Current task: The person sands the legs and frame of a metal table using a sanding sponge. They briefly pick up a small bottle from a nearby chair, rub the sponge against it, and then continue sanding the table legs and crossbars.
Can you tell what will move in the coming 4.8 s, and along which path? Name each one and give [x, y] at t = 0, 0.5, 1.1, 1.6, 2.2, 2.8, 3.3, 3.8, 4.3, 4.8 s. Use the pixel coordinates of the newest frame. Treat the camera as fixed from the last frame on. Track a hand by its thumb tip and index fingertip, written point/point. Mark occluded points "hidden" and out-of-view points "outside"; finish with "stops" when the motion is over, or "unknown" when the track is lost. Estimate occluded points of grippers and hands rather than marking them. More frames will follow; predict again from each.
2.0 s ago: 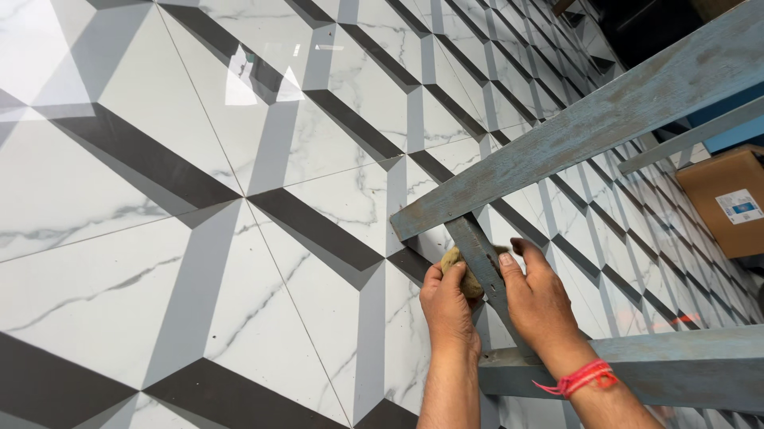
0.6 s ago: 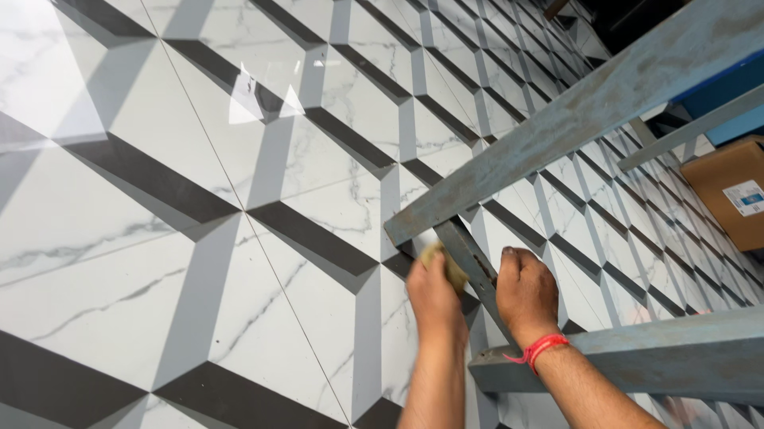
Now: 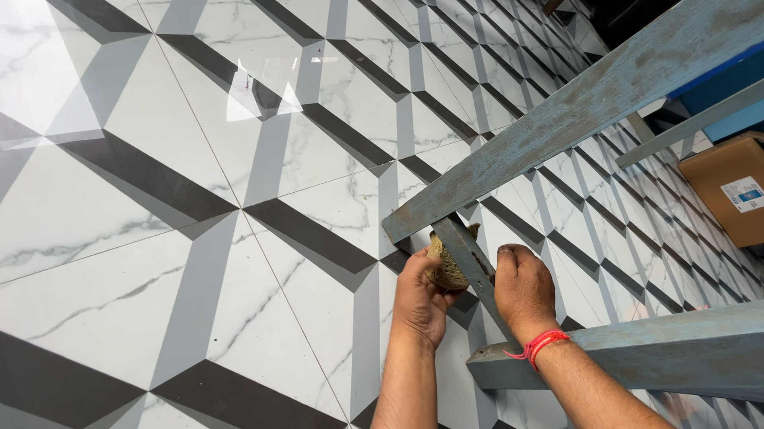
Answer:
yellowish worn sanding sponge: [448, 262] [446, 268] [439, 254] [438, 247] [444, 251] [442, 258] [439, 249] [437, 243] [440, 254] [486, 323]
left hand: [435, 259]/[444, 243] [443, 270]/[430, 245] [418, 241]/[424, 236] [423, 238]/[438, 233] [434, 245]/[449, 242] [433, 249]/[447, 249] [428, 239]/[445, 241] [428, 241]/[441, 251] [434, 256]/[444, 263] [484, 325]/[494, 338]

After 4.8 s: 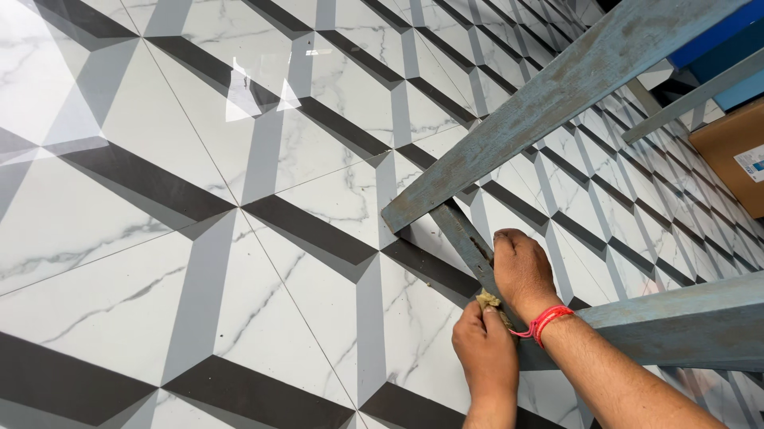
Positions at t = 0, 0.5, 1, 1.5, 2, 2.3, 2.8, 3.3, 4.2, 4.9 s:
yellowish worn sanding sponge: [491, 305] [491, 309] [489, 317] [500, 331] [499, 332] [503, 334] [504, 329] [505, 325] [508, 340] [502, 334]
left hand: [489, 308]/[500, 320] [490, 307]/[494, 306] [495, 316]/[497, 303] [490, 341]/[503, 326] [488, 351]/[508, 324] [490, 339]/[500, 332] [496, 338]/[502, 329] [496, 348]/[508, 334] [490, 343]/[513, 324] [492, 337]/[511, 323]

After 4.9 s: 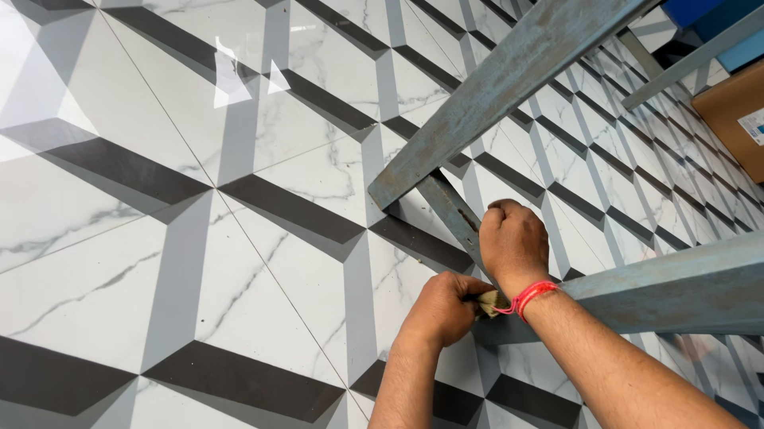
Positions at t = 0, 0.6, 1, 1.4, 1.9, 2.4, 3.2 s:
yellowish worn sanding sponge: [487, 303] [483, 297] [474, 281] [450, 250] [422, 218] [409, 209] [404, 193]
left hand: [476, 306]/[496, 292] [473, 311]/[486, 294] [467, 294]/[474, 278] [450, 248]/[454, 232] [413, 217]/[425, 216] [397, 209]/[404, 212] [413, 191]/[406, 199]

